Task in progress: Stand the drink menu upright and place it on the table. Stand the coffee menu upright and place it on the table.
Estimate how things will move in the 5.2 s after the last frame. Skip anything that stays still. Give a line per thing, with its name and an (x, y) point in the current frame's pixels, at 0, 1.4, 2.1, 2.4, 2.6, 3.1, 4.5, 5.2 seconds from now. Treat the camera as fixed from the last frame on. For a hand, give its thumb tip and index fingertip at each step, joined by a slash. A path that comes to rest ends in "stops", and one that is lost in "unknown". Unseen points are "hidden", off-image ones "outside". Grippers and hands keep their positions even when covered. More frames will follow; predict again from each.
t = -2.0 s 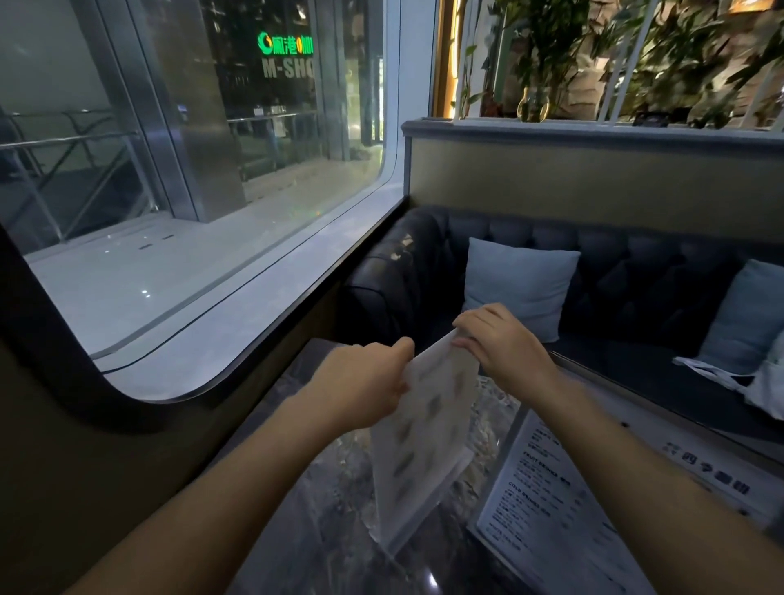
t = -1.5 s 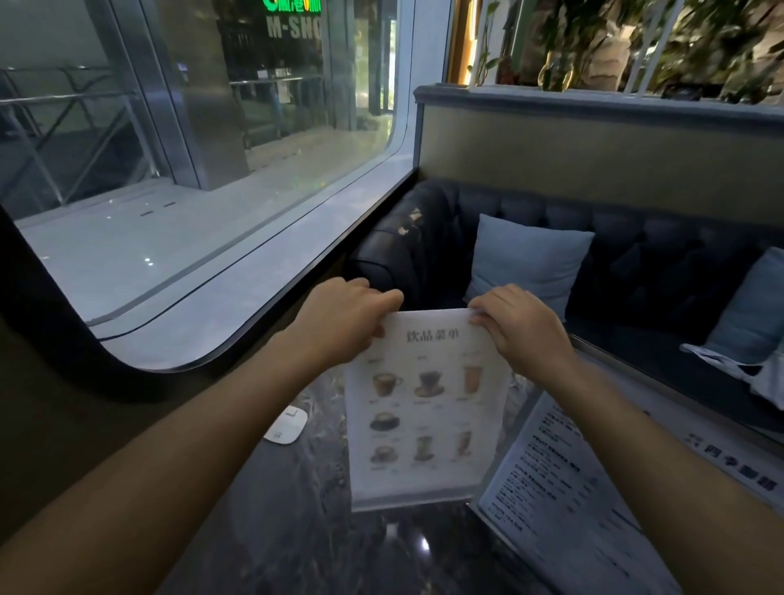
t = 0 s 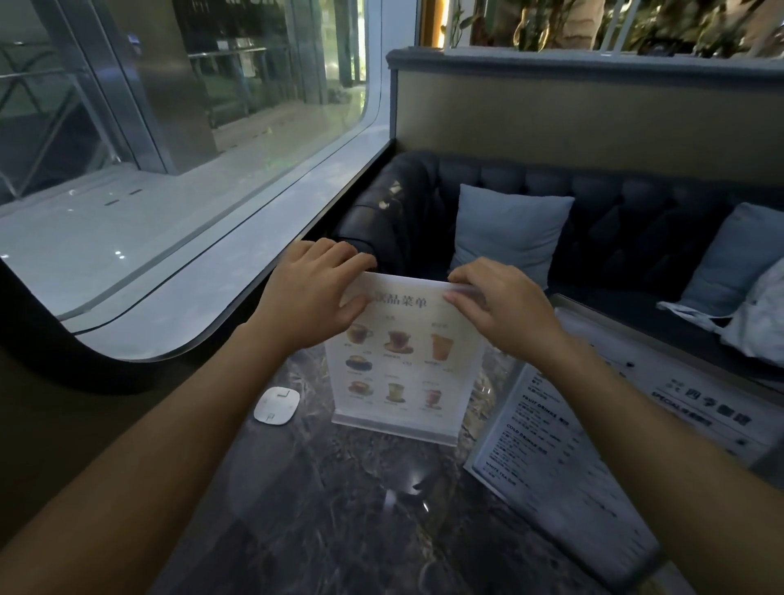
illustrated drink menu in acrylic stand: (397, 363) (420, 365) stops
gray-framed coffee menu board: (606, 442) (605, 448) (616, 448) (618, 450) (619, 449) (626, 449) (567, 428) (566, 459)
left hand: (368, 291)/(364, 264) (617, 317)/(602, 313) (623, 327)/(600, 325) (624, 326)/(596, 330) (626, 328)/(600, 331) (605, 348)/(574, 291) (508, 464)/(507, 473) (501, 532)/(514, 547)
right hand: (448, 289)/(451, 278) (747, 378)/(742, 382) (735, 359)/(733, 359) (733, 357)/(732, 355) (735, 357)/(729, 355) (771, 372)/(780, 354) (687, 488)/(685, 496) (718, 528)/(717, 538)

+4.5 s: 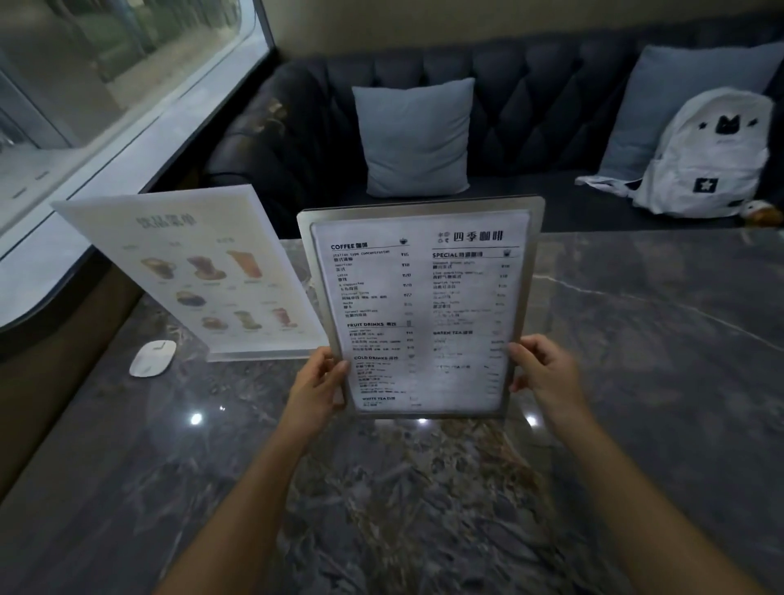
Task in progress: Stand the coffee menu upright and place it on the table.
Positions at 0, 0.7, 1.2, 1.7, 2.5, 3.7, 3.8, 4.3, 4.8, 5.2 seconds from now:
gray-framed coffee menu board: (423, 317) (388, 374) (137, 476) outside outside outside outside outside outside outside
left hand: (346, 361)/(349, 369) (315, 421)/(323, 431) (117, 548)/(127, 555) outside outside outside outside outside outside outside
right hand: (504, 344)/(502, 352) (502, 372)/(497, 380) (326, 401)/(321, 417) (88, 452)/(84, 469) outside (112, 487)/(85, 463) (116, 488)/(71, 467) (97, 493)/(58, 457) (63, 509)/(46, 457) (64, 508)/(52, 459)

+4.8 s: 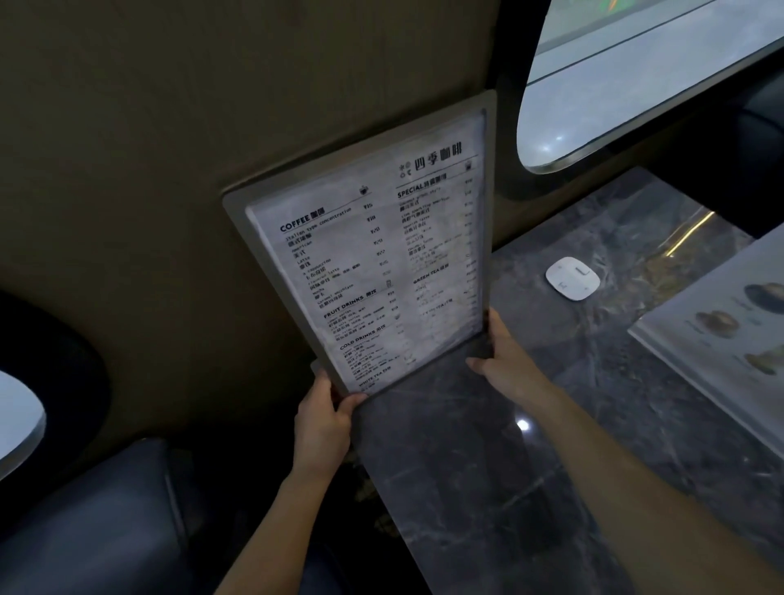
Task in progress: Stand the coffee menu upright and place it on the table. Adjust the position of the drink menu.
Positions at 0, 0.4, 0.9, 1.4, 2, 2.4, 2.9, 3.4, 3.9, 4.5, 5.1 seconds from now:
illustrated drink menu in acrylic stand: (747, 334) (747, 334) (747, 334) (747, 334) outside outside outside (775, 207) (750, 203) (679, 165) (625, 159)
left hand: (364, 389)/(345, 356) (372, 389)/(343, 364) (469, 410)/(416, 385) (695, 335)/(663, 314) (772, 255)/(763, 254) (764, 247)/(748, 273) (696, 210)/(689, 240) (577, 187)/(575, 213) (564, 243)/(566, 248) (529, 240)/(545, 241) (517, 231)/(508, 231)
right hand: (462, 356)/(472, 301) (466, 357)/(478, 309) (537, 366)/(555, 334) outside outside outside outside (769, 229)/(758, 239) (736, 253)/(723, 258) (677, 218)/(678, 224) (637, 192)/(633, 200)

